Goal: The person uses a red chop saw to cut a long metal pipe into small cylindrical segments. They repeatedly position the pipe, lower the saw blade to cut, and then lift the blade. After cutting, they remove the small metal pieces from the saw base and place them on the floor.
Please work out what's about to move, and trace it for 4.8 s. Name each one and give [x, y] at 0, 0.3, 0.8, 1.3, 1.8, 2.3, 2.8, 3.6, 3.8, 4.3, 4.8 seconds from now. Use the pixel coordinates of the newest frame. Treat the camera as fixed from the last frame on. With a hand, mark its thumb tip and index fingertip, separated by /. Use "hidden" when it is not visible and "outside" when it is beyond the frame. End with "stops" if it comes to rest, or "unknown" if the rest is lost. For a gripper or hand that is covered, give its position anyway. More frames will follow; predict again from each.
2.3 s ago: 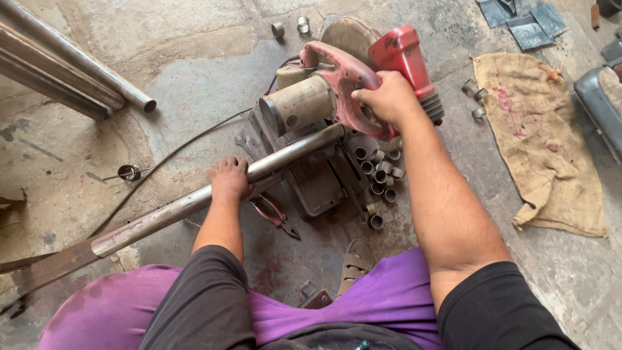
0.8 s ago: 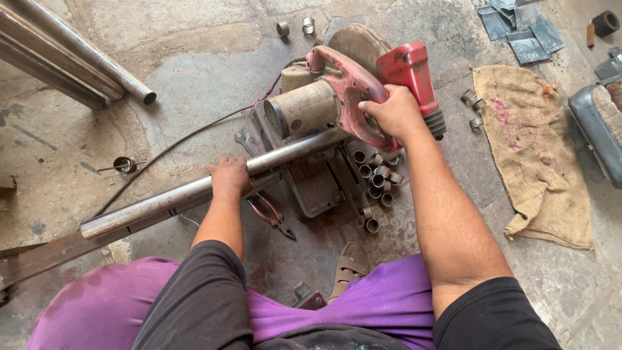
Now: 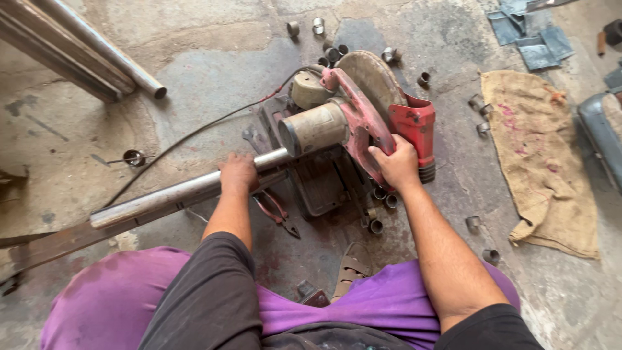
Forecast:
red chop saw: [360, 117] [362, 117] [361, 117] [361, 116] [361, 116] [360, 118] [360, 119] [367, 100] [366, 82] [365, 79] [362, 100]
right hand: [371, 148]/[381, 144] [371, 149]/[381, 146] [372, 149]/[380, 146] [371, 149]/[379, 146] [371, 150]/[379, 146] [370, 152]/[378, 148] [370, 155]/[378, 150] [377, 123]/[384, 117] [376, 91]/[381, 89] [374, 89]/[382, 90] [376, 122]/[383, 118]

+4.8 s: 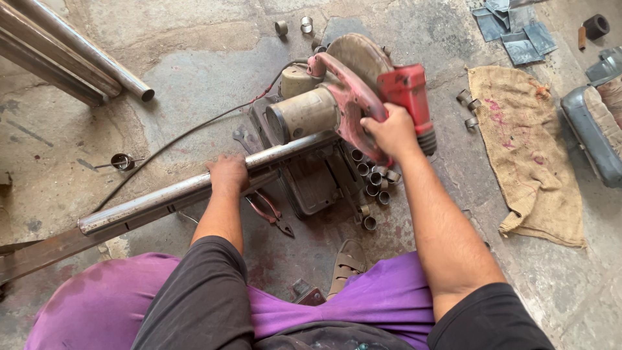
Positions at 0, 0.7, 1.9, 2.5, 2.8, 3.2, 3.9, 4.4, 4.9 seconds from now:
long shiny metal pipe: [214, 179] [214, 177] [217, 177] [218, 176] [217, 176] [216, 174] [213, 172] [243, 162] [234, 162]
red chop saw: [349, 99] [348, 114] [349, 115] [349, 116] [348, 116] [348, 117] [352, 58] stops
left hand: [238, 177]/[239, 165] [238, 177]/[239, 162] [237, 176]/[239, 160] [237, 174]/[238, 160] [237, 175]/[239, 161] [236, 174]/[239, 159] [239, 175]/[235, 154] [257, 176]/[264, 155] [244, 171]/[242, 152]
right hand: [363, 120]/[369, 117] [360, 146]/[370, 142] [360, 147]/[367, 142] [360, 149]/[367, 144] [360, 150]/[367, 146] [359, 154]/[366, 146] [357, 57]/[364, 61] [352, 46]/[361, 52] [352, 48]/[359, 53]

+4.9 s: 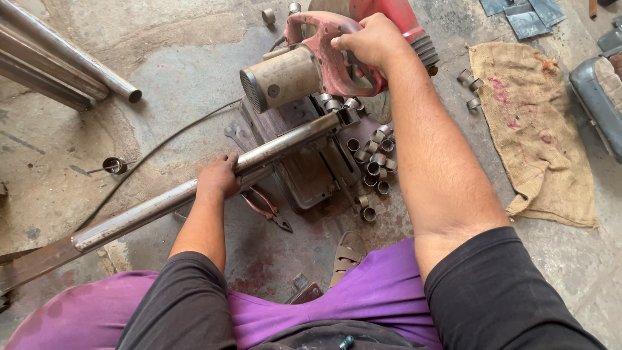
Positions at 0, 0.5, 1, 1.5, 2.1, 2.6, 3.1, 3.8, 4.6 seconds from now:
long shiny metal pipe: [210, 180] [209, 179] [194, 186] [149, 185] [142, 189] [131, 189] stops
red chop saw: [333, 52] [326, 55] [326, 59] [316, 44] [317, 39] [303, 29] [286, 18] [336, 32] [336, 32]
dark steel wrench: [238, 142] [238, 142] [238, 142] [238, 142] [238, 142] [238, 142] [238, 142] [225, 133] [213, 125]
left hand: [238, 179]/[234, 159] [239, 179]/[236, 160] [223, 185]/[221, 161] [160, 196]/[157, 167] [162, 195]/[161, 177] [183, 177]/[175, 152] [212, 175]/[207, 150] [202, 169]/[193, 158] [204, 140]/[200, 137]
right hand: [335, 45]/[343, 50] [332, 48]/[340, 51] [335, 49]/[344, 51] [323, 26]/[333, 22] [334, 14]/[348, 16] unknown

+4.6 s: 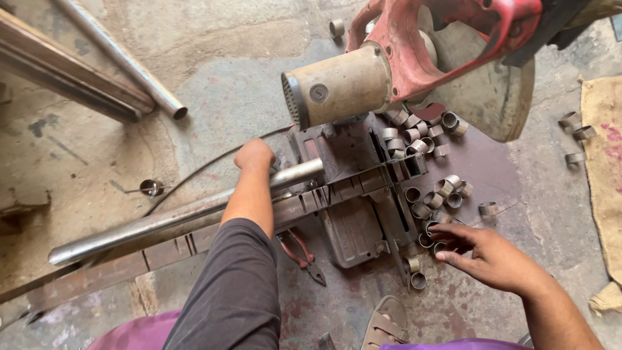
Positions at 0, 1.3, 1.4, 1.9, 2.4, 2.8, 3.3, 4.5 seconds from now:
red chop saw: [413, 53] [413, 53] [413, 53] [413, 53] [413, 53] [423, 61] [374, 65] [411, 76]
dark steel wrench: [275, 163] [242, 179] [238, 197] [375, 330] [496, 309] [507, 230] [486, 199] hidden
left hand: [264, 157]/[261, 152] [219, 156]/[213, 149] [216, 164]/[211, 158] [321, 218]/[326, 205] [378, 216]/[392, 171] [391, 143]/[397, 123] [370, 102]/[387, 101] [402, 112]/[403, 109]
right hand: [436, 256]/[427, 227] [393, 243]/[392, 220] [387, 245]/[385, 222] [355, 260]/[353, 227] [434, 213]/[428, 198] [462, 183]/[453, 166] [401, 160]/[398, 151] [402, 132]/[393, 122]

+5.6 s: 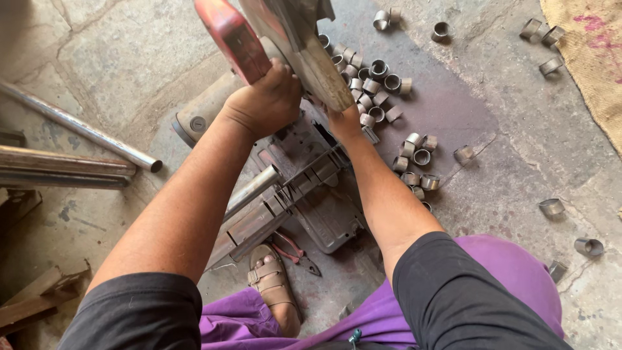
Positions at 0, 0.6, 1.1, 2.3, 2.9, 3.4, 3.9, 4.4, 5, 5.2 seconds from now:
red chop saw: [272, 61] [295, 75] [281, 99] [299, 93] [356, 73] [353, 71] [362, 74] [366, 55] [294, 23] [277, 21]
dark steel wrench: hidden [346, 104] [364, 93] [346, 105] [322, 92] [323, 92] [323, 92] hidden hidden hidden
left hand: [287, 95]/[280, 87] [292, 94]/[286, 84] [288, 92]/[283, 84] [287, 86]/[282, 84] [284, 88]/[284, 78] [286, 88]/[285, 79] [290, 90]/[291, 80] [301, 93]/[297, 86] [289, 92]/[279, 87] [295, 102]/[284, 97]
right hand: [327, 96]/[324, 85] [344, 104]/[337, 110] [346, 96]/[343, 90] [333, 100]/[342, 97] [328, 104]/[318, 88] [325, 106]/[313, 96] [317, 90]/[317, 95] [329, 90]/[323, 104] [330, 116]/[326, 106] [326, 112]/[324, 104]

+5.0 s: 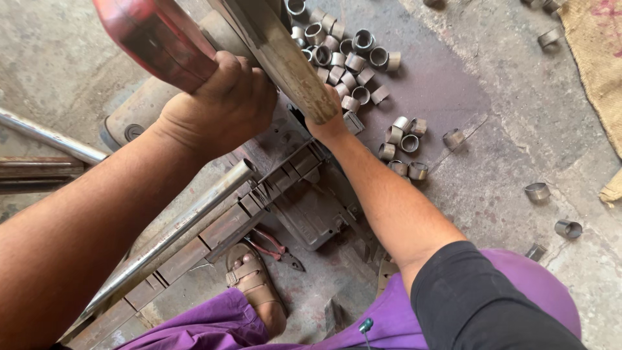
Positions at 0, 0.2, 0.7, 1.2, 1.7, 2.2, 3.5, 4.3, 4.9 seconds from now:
red chop saw: [224, 47] [229, 58] [223, 53] [200, 50] [203, 55] [222, 64] [233, 38] [224, 36] [224, 48]
dark steel wrench: hidden hidden hidden [283, 93] [282, 97] hidden [318, 76] [323, 80] [326, 82]
left hand: [252, 88]/[238, 83] [260, 102]/[246, 96] [255, 100]/[244, 95] [240, 94]/[236, 82] [241, 100]/[239, 86] [260, 103]/[255, 89] [264, 69]/[256, 68] [263, 81]/[259, 73] [256, 87]/[249, 85]
right hand: [307, 99]/[302, 88] [302, 94]/[300, 84] [313, 77]/[307, 97] [284, 85]/[286, 102] [284, 87]/[287, 105] [293, 84]/[289, 104] [317, 80]/[307, 74] [302, 89]/[289, 78] [315, 86]/[313, 75]

